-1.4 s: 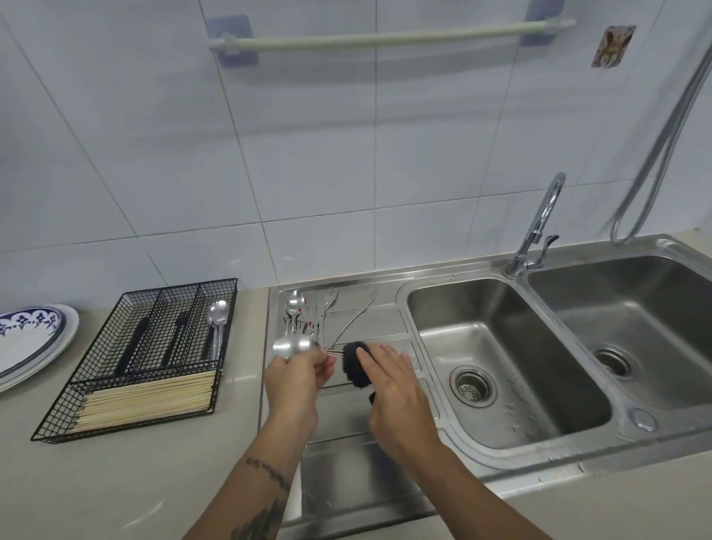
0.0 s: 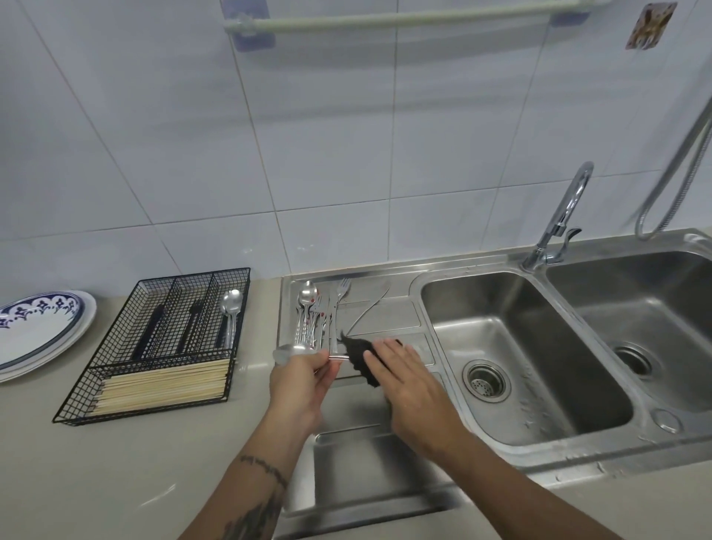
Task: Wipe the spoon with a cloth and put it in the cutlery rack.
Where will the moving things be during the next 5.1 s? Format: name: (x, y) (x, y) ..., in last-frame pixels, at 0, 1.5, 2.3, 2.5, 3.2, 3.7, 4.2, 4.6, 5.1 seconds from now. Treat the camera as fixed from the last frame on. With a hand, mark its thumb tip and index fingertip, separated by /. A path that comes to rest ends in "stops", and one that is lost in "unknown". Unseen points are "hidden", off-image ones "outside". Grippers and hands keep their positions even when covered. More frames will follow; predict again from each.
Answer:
black cloth: (360, 356) (316, 329) (346, 333) (344, 336) (349, 338) (349, 340) (355, 320) (350, 335) (415, 329)
metal spoon: (332, 355) (214, 320) (223, 323) stops
metal spoon: (306, 310) (306, 310) (306, 310) (306, 310) (306, 310) (315, 313) (317, 310) (335, 342) (364, 353)
left hand: (328, 358)/(322, 350) (216, 310)/(225, 306) (275, 301)/(278, 292) (303, 313)/(306, 301) (306, 321)/(301, 298) (307, 310)/(302, 298) (308, 323)/(316, 306) (343, 342)/(341, 305) (365, 350)/(363, 312)
right hand: (400, 395)/(372, 350) (339, 352)/(315, 319) (365, 347)/(350, 321) (367, 359)/(351, 336) (363, 356)/(356, 327) (365, 360)/(354, 330) (371, 332)/(359, 312) (379, 372)/(355, 338) (445, 372)/(424, 323)

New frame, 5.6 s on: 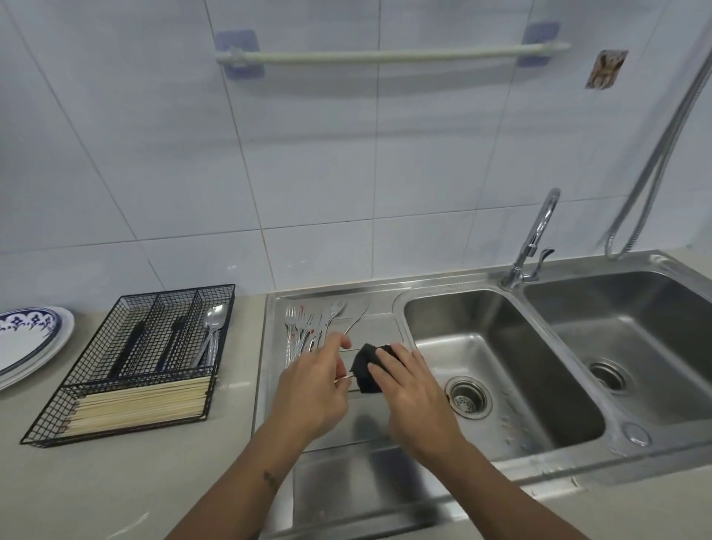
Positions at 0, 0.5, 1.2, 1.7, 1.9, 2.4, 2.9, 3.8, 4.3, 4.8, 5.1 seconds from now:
black cloth: (366, 367) (366, 369) (374, 365) (373, 364) (380, 356) (390, 363) (364, 364) (373, 357) (363, 368) (363, 377) (349, 378)
metal spoon: (346, 377) (353, 386) (355, 380) (351, 377) (348, 377) (341, 369) (348, 353) (350, 352) (343, 364) (342, 373) (331, 376)
left hand: (352, 374)/(353, 341) (347, 382)/(353, 356) (350, 379)/(350, 355) (348, 378)/(357, 358) (340, 388)/(357, 356) (345, 347)/(350, 349) (346, 350)/(342, 345) (316, 349)/(325, 337) (324, 357)/(329, 354) (322, 371)/(324, 363) (313, 371)/(314, 365)
right hand: (400, 411)/(378, 369) (402, 409)/(379, 362) (395, 403)/(377, 358) (399, 409)/(378, 357) (411, 399)/(389, 349) (414, 402)/(396, 353) (388, 403)/(372, 351) (392, 390)/(371, 347) (389, 393)/(368, 355) (394, 409)/(368, 365) (376, 407)/(350, 369)

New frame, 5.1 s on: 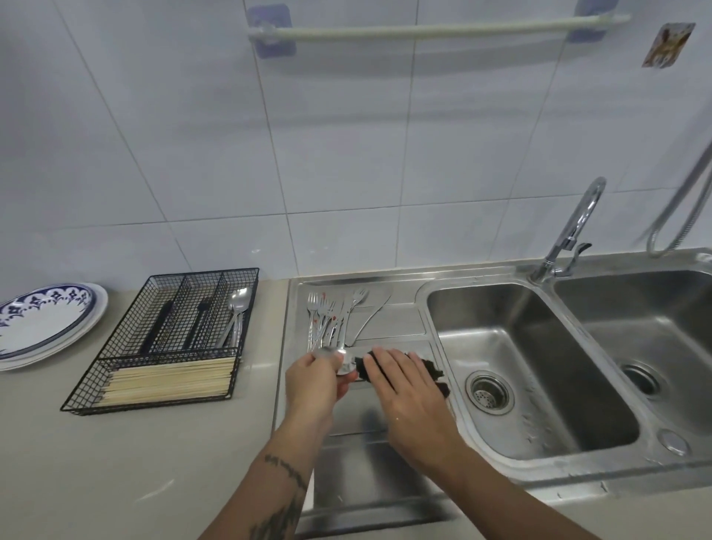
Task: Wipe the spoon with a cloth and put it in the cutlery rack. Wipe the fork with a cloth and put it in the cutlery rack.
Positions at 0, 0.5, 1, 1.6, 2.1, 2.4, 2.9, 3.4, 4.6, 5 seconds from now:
black cloth: (373, 367) (363, 342) (336, 324) (361, 342) (359, 341) (360, 342) (364, 356) (338, 318) (402, 351) (425, 345)
metal spoon: (354, 364) (297, 353) (226, 308) (236, 315) stops
metal fork: (311, 322) (311, 322) (311, 322) (311, 322) (309, 319) (305, 322) (289, 330) (305, 336) (382, 364) (384, 379)
left hand: (337, 358)/(338, 352) (276, 337)/(277, 337) (230, 283)/(225, 287) (269, 301)/(273, 290) (312, 323)/(306, 320) (303, 325)/(295, 318) (293, 324)/(288, 319) (300, 338)/(304, 329) (385, 362)/(387, 367) (376, 379)/(391, 382)
right hand: (400, 398)/(374, 358) (389, 373)/(370, 335) (364, 352)/(339, 317) (368, 367)/(363, 337) (363, 371)/(357, 339) (372, 370)/(361, 338) (386, 399)/(366, 368) (351, 335)/(339, 310) (440, 388)/(412, 348) (451, 398)/(423, 354)

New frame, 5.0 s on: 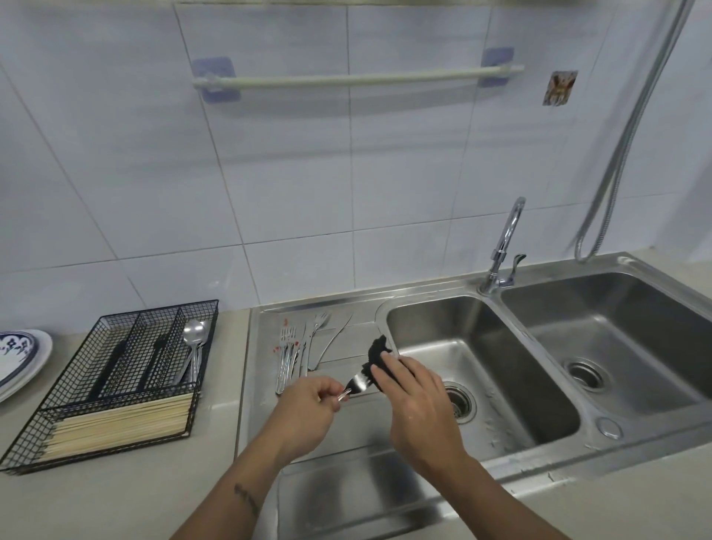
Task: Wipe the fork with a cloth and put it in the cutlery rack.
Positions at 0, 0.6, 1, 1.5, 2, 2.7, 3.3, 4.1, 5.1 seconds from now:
black cloth: (377, 360) (346, 359) (343, 368) (351, 365) (341, 366) (284, 349) (290, 343) (332, 356) (332, 361)
metal fork: (340, 396) (324, 379) (311, 371) (317, 365) (304, 362) (213, 368) (142, 352) (153, 357) (153, 357)
left hand: (333, 397)/(347, 399) (319, 366)/(322, 365) (298, 369)/(300, 357) (306, 367)/(310, 359) (294, 359)/(300, 359) (198, 354)/(208, 356) (153, 335)/(151, 334) (279, 350)/(280, 347) (281, 347)/(275, 344)
right hand: (404, 408)/(376, 368) (370, 392)/(356, 353) (370, 418)/(348, 366) (382, 407)/(359, 362) (371, 411)/(348, 365) (318, 385)/(290, 347) (314, 364)/(295, 337) (349, 371)/(337, 347) (350, 384)/(339, 358)

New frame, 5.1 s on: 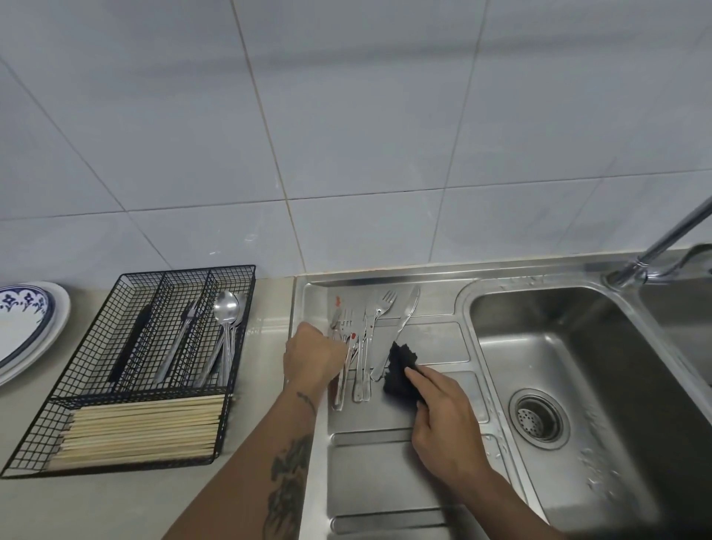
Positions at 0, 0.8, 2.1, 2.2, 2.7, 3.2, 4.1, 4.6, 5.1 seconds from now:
black cloth: (399, 373) (394, 393) (442, 411) (463, 410) (450, 416) (408, 422) (410, 438) (424, 397) (399, 375)
metal fork: (332, 347) (371, 423) (391, 451) (383, 452) (399, 432) (381, 416) (371, 431) (389, 394) (322, 371)
left hand: (332, 344)/(325, 339) (373, 434)/(367, 395) (393, 451)/(394, 441) (381, 453)/(396, 452) (387, 409)/(393, 404) (371, 409)/(379, 399) (357, 416)/(356, 420) (377, 388)/(382, 387) (292, 358)/(305, 368)
right hand: (423, 410)/(409, 371) (422, 449)/(396, 390) (476, 480)/(454, 413) (493, 474)/(473, 408) (482, 469)/(464, 406) (462, 507)/(419, 416) (450, 510)/(416, 431) (477, 481)/(437, 401) (439, 439)/(402, 374)

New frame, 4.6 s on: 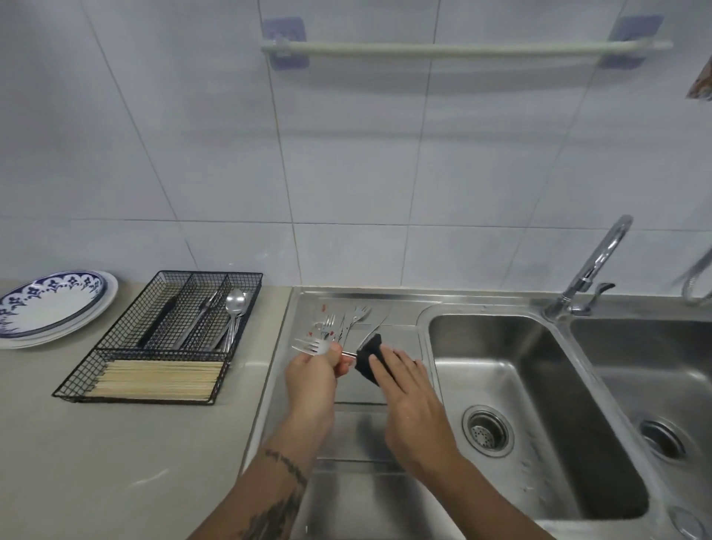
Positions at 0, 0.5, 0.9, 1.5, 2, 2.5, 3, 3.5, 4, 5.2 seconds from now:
black cloth: (368, 357) (355, 348) (322, 362) (336, 362) (352, 368) (353, 367) (332, 348) (305, 359) (363, 352) (341, 372)
metal fork: (344, 354) (299, 333) (214, 327) (194, 316) stops
metal fork: hidden hidden hidden (314, 348) (314, 348) (310, 349) (290, 342) (266, 373) (277, 371) (275, 392)
left hand: (335, 348)/(340, 351) (279, 322)/(287, 330) (210, 318)/(212, 311) (187, 314)/(191, 298) (308, 337)/(307, 330) (306, 353)/(308, 336) (278, 348)/(288, 332) (276, 375)/(273, 342) (278, 373)/(273, 372) (272, 402)/(292, 395)
right hand: (401, 423)/(376, 358) (380, 399)/(357, 347) (350, 410)/(327, 361) (356, 401)/(342, 357) (369, 393)/(360, 356) (365, 399)/(361, 364) (350, 367)/(336, 337) (329, 403)/(310, 354) (386, 390)/(373, 346) (368, 410)/(352, 362)

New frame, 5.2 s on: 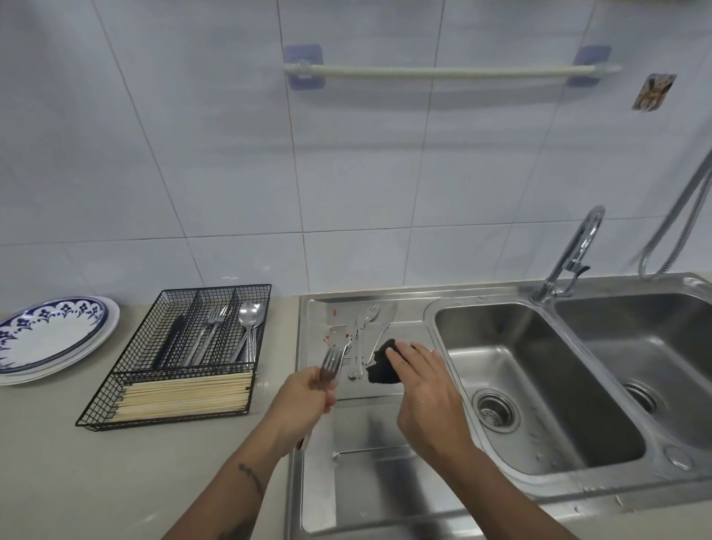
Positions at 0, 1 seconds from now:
black cloth: (384, 363) (369, 363)
metal fork: (320, 390) (323, 349)
left hand: (320, 400)/(338, 390) (312, 348)/(320, 337)
right hand: (415, 394)/(392, 353) (394, 402)/(376, 356)

